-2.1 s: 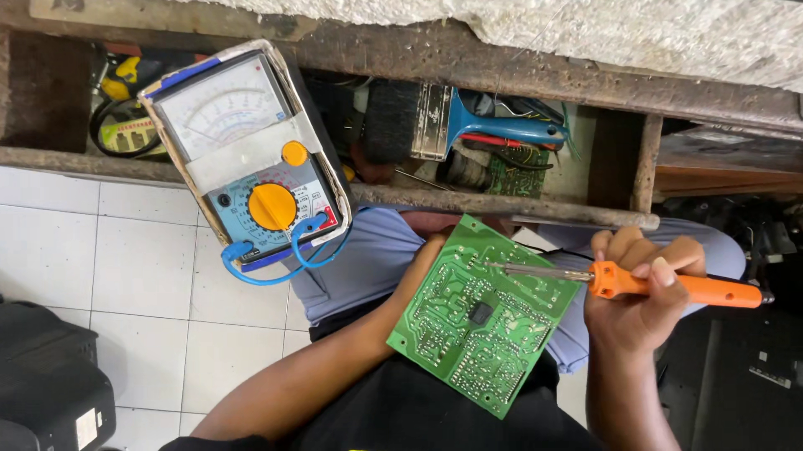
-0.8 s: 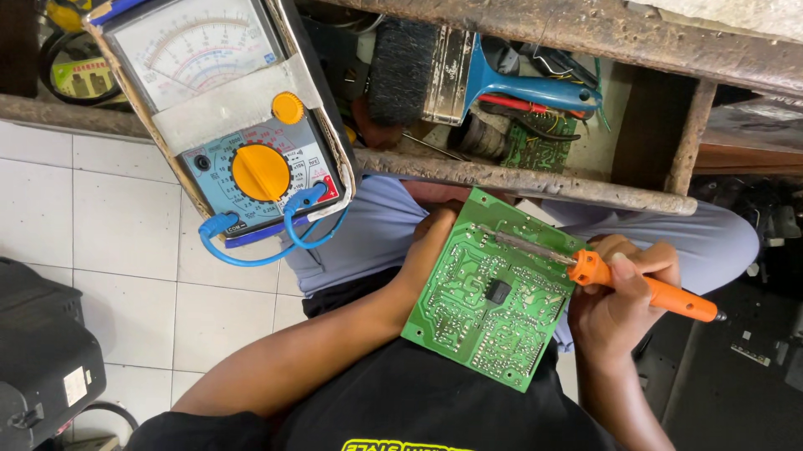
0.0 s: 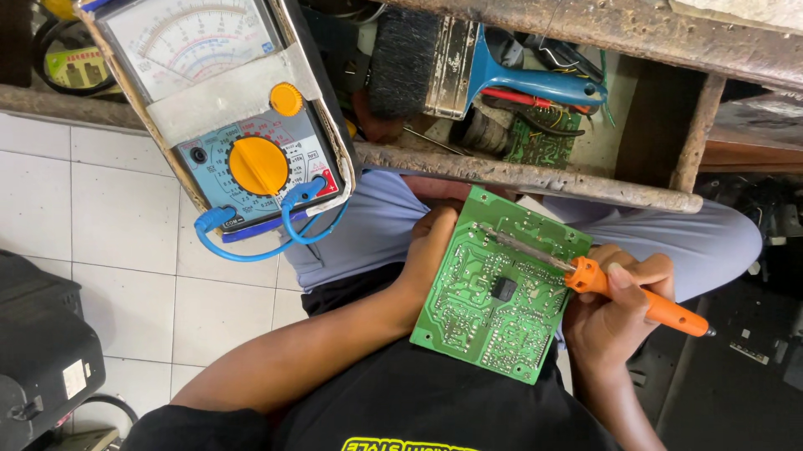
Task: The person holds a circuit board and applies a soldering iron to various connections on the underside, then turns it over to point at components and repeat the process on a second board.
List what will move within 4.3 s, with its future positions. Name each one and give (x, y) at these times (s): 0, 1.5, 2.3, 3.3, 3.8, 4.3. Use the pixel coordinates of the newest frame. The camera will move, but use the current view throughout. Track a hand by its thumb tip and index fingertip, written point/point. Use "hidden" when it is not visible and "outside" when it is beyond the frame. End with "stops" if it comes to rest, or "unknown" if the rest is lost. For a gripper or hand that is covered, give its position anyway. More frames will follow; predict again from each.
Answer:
green circuit board: (501, 286) (513, 268) (638, 136) (644, 113) stops
orange soldering iron: (600, 281) (642, 269) outside (789, 258) outside outside
left hand: (458, 220)/(441, 236) (459, 227)/(468, 196) (601, 42)/(583, 47) (560, 54)/(570, 43) (578, 54)/(579, 19) (566, 43)/(557, 37)
right hand: (614, 271)/(625, 293) (732, 302)/(679, 278) outside outside outside outside

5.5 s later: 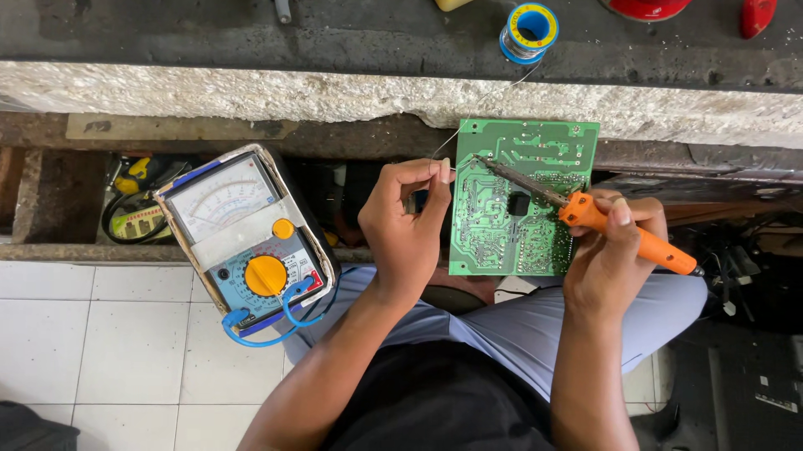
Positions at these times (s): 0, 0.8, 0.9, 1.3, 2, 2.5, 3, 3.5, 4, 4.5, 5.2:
thin solder wire: (454, 135) (460, 141) (460, 140) (472, 136) (480, 141) (474, 144) (450, 140) (450, 141) (463, 142) (448, 137) (473, 145)
left hand: (442, 173)/(434, 176) (447, 169)/(440, 175) (448, 168)/(441, 174) (452, 166)/(444, 174) (458, 168)/(450, 179) (458, 173)/(455, 180) (446, 178)/(447, 174) (447, 176)/(445, 166) (449, 175)/(444, 174) (449, 177)/(446, 168) (457, 175)/(448, 182)

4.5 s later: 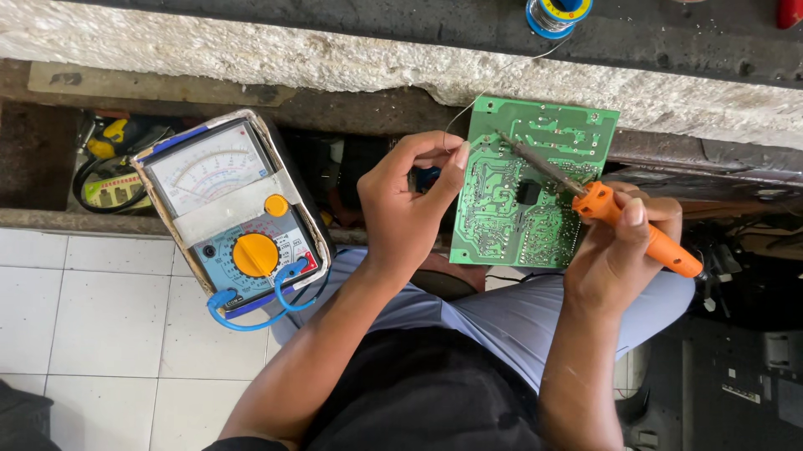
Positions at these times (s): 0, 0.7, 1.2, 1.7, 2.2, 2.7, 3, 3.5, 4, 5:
thin solder wire: (463, 110) (491, 121) (496, 126) (505, 126) (507, 125) (512, 126) (511, 125) (494, 122) (475, 121) (466, 119)
left hand: (462, 154)/(459, 145) (471, 153)/(461, 161) (475, 155)/(463, 168) (476, 156)/(472, 153) (474, 153)/(470, 151) (476, 155)/(472, 152) (478, 154)/(474, 151) (468, 150)/(463, 150) (463, 148)/(457, 146) (460, 146)/(452, 145)

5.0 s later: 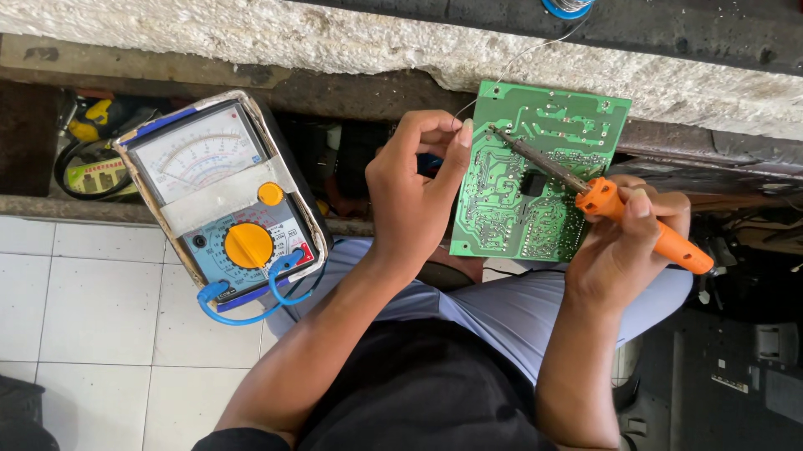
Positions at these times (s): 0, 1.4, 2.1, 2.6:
orange soldering iron: (602, 199) (602, 204) (665, 208) (686, 197)
thin solder wire: (472, 104) (471, 103) (561, 38) (561, 38)
left hand: (467, 133)/(458, 132) (466, 136)/(458, 137) (471, 232)/(496, 115) (480, 64)/(488, 9)
right hand: (636, 200)/(638, 215) (628, 200)/(634, 222) (709, 223)/(681, 229) (720, 240)/(698, 215)

